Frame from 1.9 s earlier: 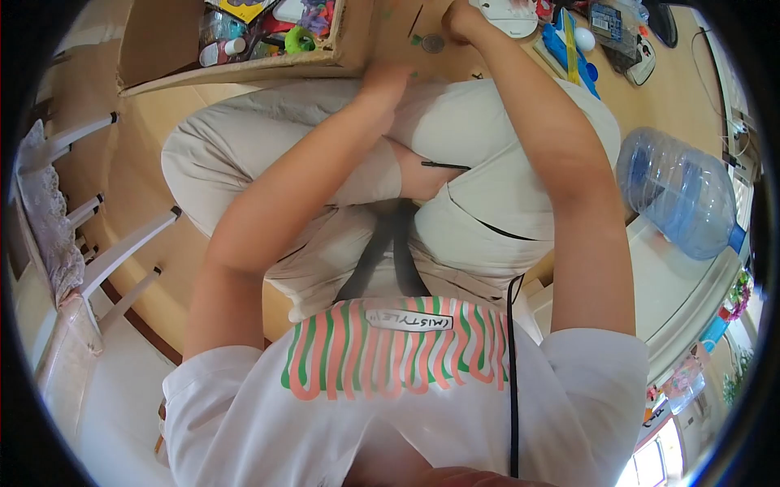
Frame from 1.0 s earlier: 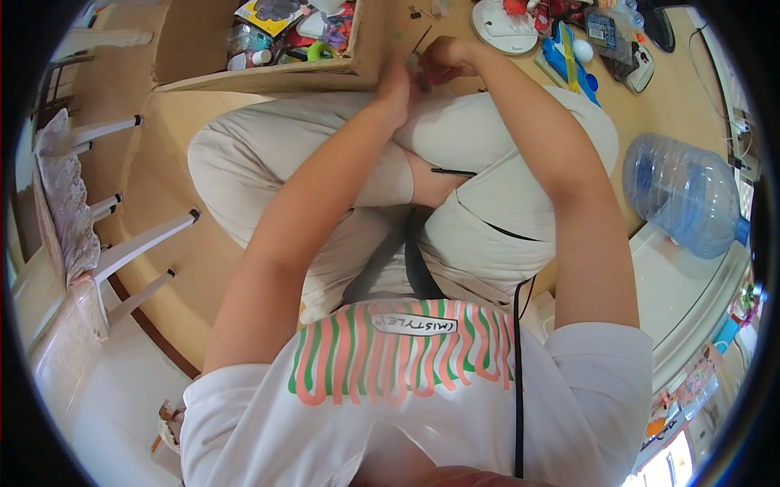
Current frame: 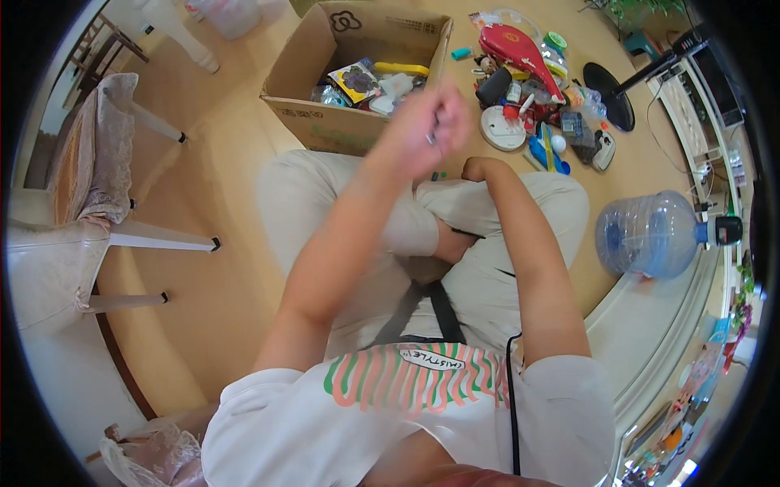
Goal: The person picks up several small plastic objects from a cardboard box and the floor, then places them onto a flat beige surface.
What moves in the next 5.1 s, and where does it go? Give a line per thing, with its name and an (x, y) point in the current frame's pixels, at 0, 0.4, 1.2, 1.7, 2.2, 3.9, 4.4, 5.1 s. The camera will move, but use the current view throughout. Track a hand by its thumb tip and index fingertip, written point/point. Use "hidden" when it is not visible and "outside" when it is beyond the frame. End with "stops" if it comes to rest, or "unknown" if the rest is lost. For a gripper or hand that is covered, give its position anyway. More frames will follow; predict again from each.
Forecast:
small gray round disc: (431, 134) (365, 91) hidden hidden hidden hidden hidden hidden
small black cross-shaped piece: hidden hidden (483, 172) (449, 170) (460, 144) stops
left hand: (449, 80)/(441, 114) (321, 64)/(369, 63) (456, 187)/(462, 172) (429, 197)/(418, 181) (443, 196)/(427, 199) (448, 192)/(434, 200) (444, 190)/(452, 202) (452, 193)/(436, 198)
right hand: (463, 177)/(465, 174) (453, 182)/(455, 182) (492, 205)/(496, 199) (455, 185)/(447, 190) (460, 196)/(463, 209) (454, 190)/(453, 201) (441, 186)/(436, 207) (455, 184)/(472, 205)

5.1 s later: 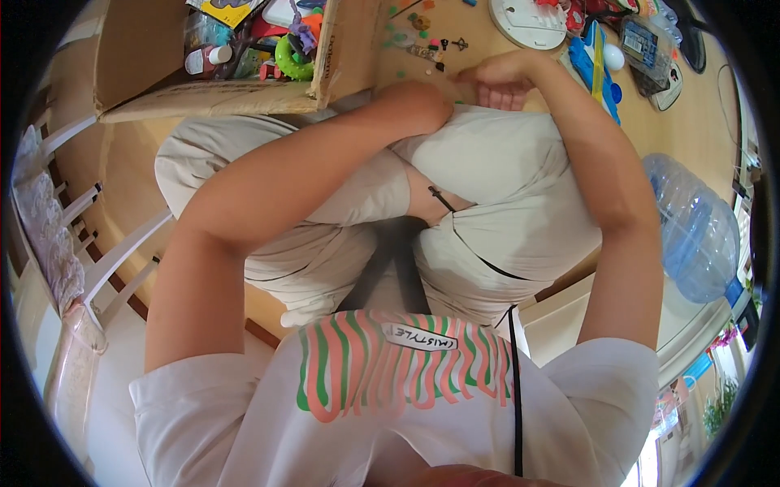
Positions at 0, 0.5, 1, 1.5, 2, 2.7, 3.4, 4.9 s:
small black peg: (439, 67) (440, 77) (439, 43) hidden hidden (441, 44) (442, 44) hidden
left hand: (448, 100)/(426, 100) (452, 104)/(441, 112) (456, 81)/(453, 75) (441, 29)/(459, 50) (430, 22)/(455, 48) (437, 37)/(449, 58) (441, 33)/(458, 58) (465, 33)/(453, 10)
right hand: (452, 88)/(478, 114) (433, 97)/(429, 114) (449, 49)/(434, 67) (456, 40)/(441, 43) (459, 24)/(450, 12) (460, 36)/(455, 31) (459, 33)/(455, 30) (479, 20)/(471, 7)

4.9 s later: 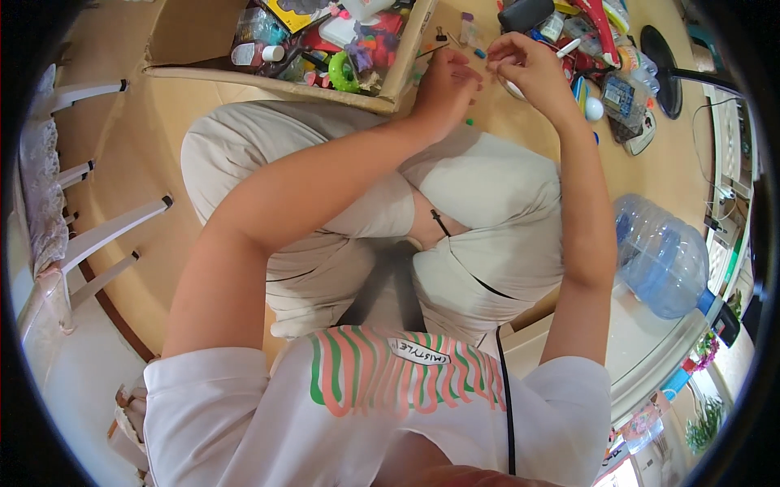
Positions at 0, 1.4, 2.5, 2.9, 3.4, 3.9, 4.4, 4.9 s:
left hand: (477, 82)/(468, 60) (442, 122)/(426, 93) (452, 88)/(443, 82) (449, 86)/(439, 80) (447, 86)/(450, 83) (454, 80)/(451, 77) (458, 84)/(449, 74) (459, 81)/(445, 65)
right hand: (491, 72)/(486, 60) (486, 38)/(467, 39) (450, 58)/(435, 66) (453, 59)/(439, 64) (447, 59)/(435, 69) (446, 62)/(436, 75) (446, 60)/(434, 73) (461, 54)/(449, 65)

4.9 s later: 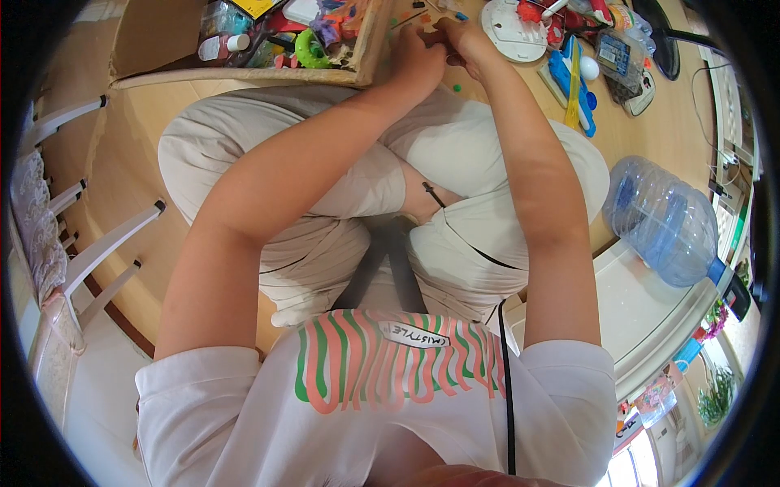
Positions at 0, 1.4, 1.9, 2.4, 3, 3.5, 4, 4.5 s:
left hand: (439, 46)/(423, 32) (451, 81)/(421, 49) (451, 78)/(419, 48) (456, 69)/(434, 59) (456, 65)/(449, 62) (448, 61)/(447, 61) (449, 60)/(447, 52) (451, 62)/(450, 54)
right hand: (439, 18)/(427, 31) (380, 72)/(352, 52) (443, 17)/(450, 21) (425, 35)/(435, 45) (418, 34)/(418, 44) stops

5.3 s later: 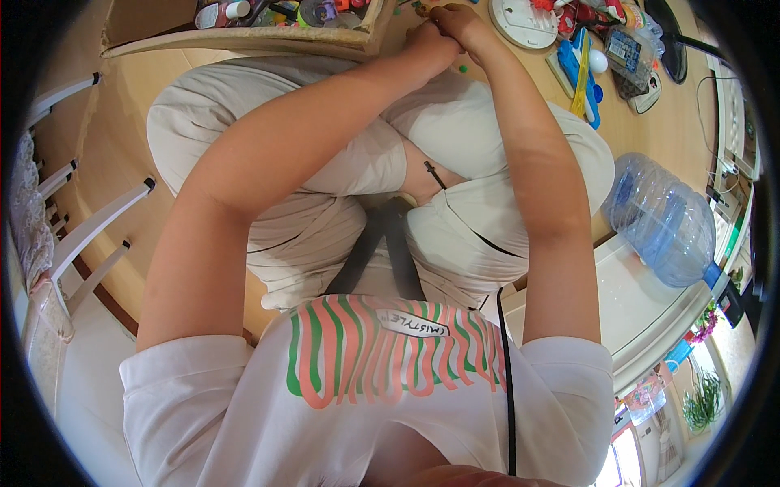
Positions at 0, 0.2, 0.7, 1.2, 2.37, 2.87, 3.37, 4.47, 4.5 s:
left hand: (462, 43)/(459, 37) (461, 44)/(457, 39) (464, 47)/(457, 39) (463, 46)/(458, 41) (462, 33)/(459, 29) (429, 3)/(457, 14) (449, 23)/(447, 26) (465, 51)/(450, 47) (466, 51)/(452, 48)
right hand: (418, 9)/(425, 22) (423, 8)/(430, 21) (422, 11)/(431, 20) (421, 10)/(432, 21) outside/(439, 10) outside/(433, 3) outside/(435, 7) (424, 15)/(432, 36) (425, 14)/(433, 36)

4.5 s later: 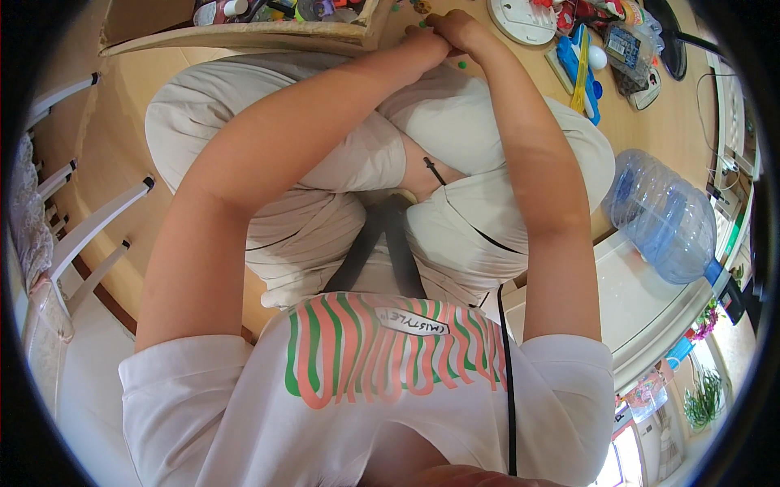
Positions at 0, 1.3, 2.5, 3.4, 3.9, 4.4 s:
left hand: (463, 46)/(449, 44) (457, 44)/(459, 53) (459, 44)/(435, 37) (426, 23)/(435, 33) (443, 24)/(442, 39) (434, 20)/(443, 29)
right hand: (422, 10)/(430, 32) (409, 17)/(430, 35) (416, 17)/(433, 28) outside/(421, 4) (454, 20)/(481, 20) (443, 31)/(457, 37)

